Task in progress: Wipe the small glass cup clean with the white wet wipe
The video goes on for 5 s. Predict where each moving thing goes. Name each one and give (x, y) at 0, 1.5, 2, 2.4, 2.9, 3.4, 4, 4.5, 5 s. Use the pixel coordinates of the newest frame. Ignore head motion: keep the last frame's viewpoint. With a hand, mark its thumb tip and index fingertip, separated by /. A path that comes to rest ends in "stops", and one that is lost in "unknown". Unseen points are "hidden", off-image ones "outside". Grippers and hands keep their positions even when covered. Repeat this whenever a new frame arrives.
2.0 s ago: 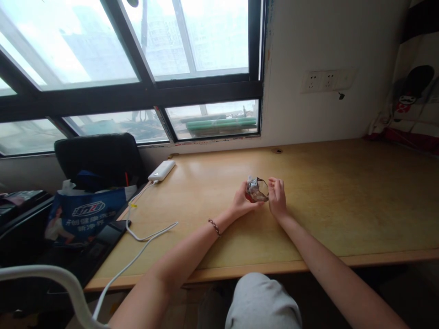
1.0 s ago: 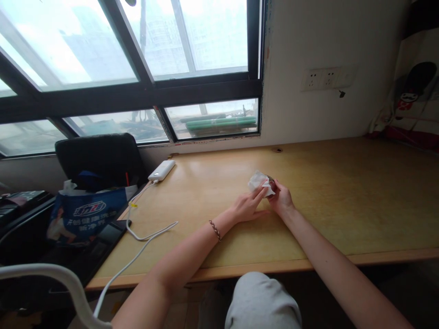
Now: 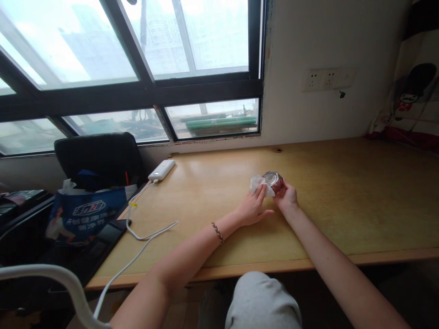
small glass cup: (273, 182) (267, 186) (269, 184) (265, 185) (267, 189) (266, 184) (264, 180) (257, 183) (265, 180)
white wet wipe: (260, 186) (256, 183) (259, 184) (268, 190) (255, 183) (252, 189) (253, 191) (249, 191) (255, 192)
left hand: (273, 213)/(268, 185) (266, 202)/(261, 181) (269, 208)/(265, 183) (274, 218)/(275, 192) (268, 203)/(261, 180) (261, 194)/(257, 196) (254, 186)/(257, 190) (253, 185)/(256, 187) (255, 187)/(260, 189)
right hand: (282, 179)/(280, 178) (275, 180)/(273, 178) (278, 181)/(274, 177) (274, 183)/(269, 181) (274, 182)/(269, 180) (275, 178)/(273, 180) (264, 185)/(263, 186) (253, 195)/(252, 191) (260, 190)/(264, 187)

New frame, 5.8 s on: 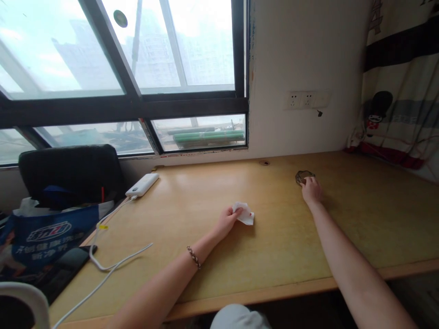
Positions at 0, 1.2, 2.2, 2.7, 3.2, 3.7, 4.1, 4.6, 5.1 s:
white wet wipe: (244, 214) (236, 200) (248, 202) (235, 197) (236, 195) (238, 202) (249, 200) (237, 202) (238, 200)
left hand: (244, 209)/(248, 212) (238, 207)/(239, 202) (236, 209)/(240, 205) (230, 201)/(237, 202) (233, 205)/(236, 202) (235, 207)/(235, 201) (237, 207)/(230, 195) (238, 210)/(238, 202) (238, 211)/(236, 200)
right hand: (303, 183)/(304, 180) (242, 208)/(242, 198) (255, 196)/(252, 197) (251, 198)/(245, 203) (244, 207)/(246, 201) (247, 204)/(245, 200) (258, 195)/(256, 194) (245, 204)/(242, 195) (247, 201)/(254, 194)

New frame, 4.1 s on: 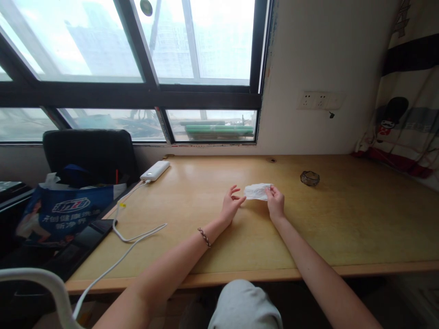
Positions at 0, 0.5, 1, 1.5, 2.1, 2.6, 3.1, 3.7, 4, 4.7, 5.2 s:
white wet wipe: (257, 192) (247, 192) (247, 191) (246, 191) (252, 199) (248, 195) (250, 195) (253, 199) (255, 196) (258, 193) (252, 195)
left hand: (246, 197)/(239, 186) (247, 199)/(247, 192) (248, 200)/(245, 190) (248, 200)/(246, 191) (251, 202)/(252, 198) (246, 198)/(247, 193) (243, 197)/(246, 194) (242, 204)/(244, 202) (249, 205)/(253, 201) (251, 201)/(251, 192) (251, 205)/(247, 185)
right hand: (266, 188)/(264, 187) (255, 194)/(252, 186) (256, 192)/(261, 187) (255, 194)/(255, 188) (261, 190)/(262, 183) (257, 194)/(255, 195) (260, 196)/(258, 193) (265, 194)/(264, 193) (262, 189)/(263, 188) (261, 190)/(266, 182) (264, 188)/(265, 181)

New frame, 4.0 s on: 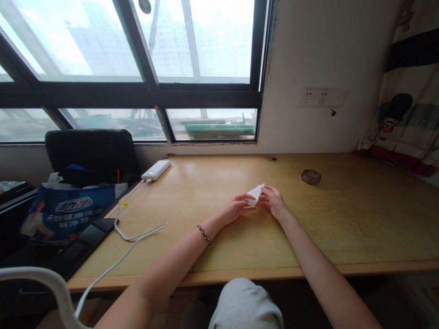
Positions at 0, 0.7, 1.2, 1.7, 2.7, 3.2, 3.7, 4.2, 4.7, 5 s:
white wet wipe: (255, 195) (259, 191) (253, 194) (247, 189) (254, 196) (259, 192) (257, 192) (254, 192) (253, 194) (258, 200)
left hand: (250, 204)/(253, 200) (251, 200)/(252, 191) (252, 204)/(248, 183) (247, 204)/(253, 193) (251, 206)/(257, 205) (248, 204)/(253, 203) (246, 194)/(247, 194) (243, 193)/(243, 195) stops
right hand: (263, 188)/(264, 186) (262, 189)/(267, 181) (265, 186)/(265, 180) (270, 183)/(257, 177) (265, 184)/(256, 183) (274, 181)/(266, 178) (272, 181)/(263, 177) (270, 183)/(263, 179) (265, 192)/(266, 182) (270, 192)/(271, 182)

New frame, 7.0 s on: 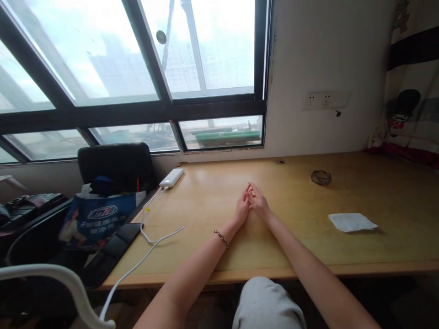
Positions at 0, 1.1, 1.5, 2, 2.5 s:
left hand: (252, 194)/(252, 185) (255, 195)/(260, 192) stops
right hand: (250, 194)/(250, 183) (251, 198)/(247, 193) stops

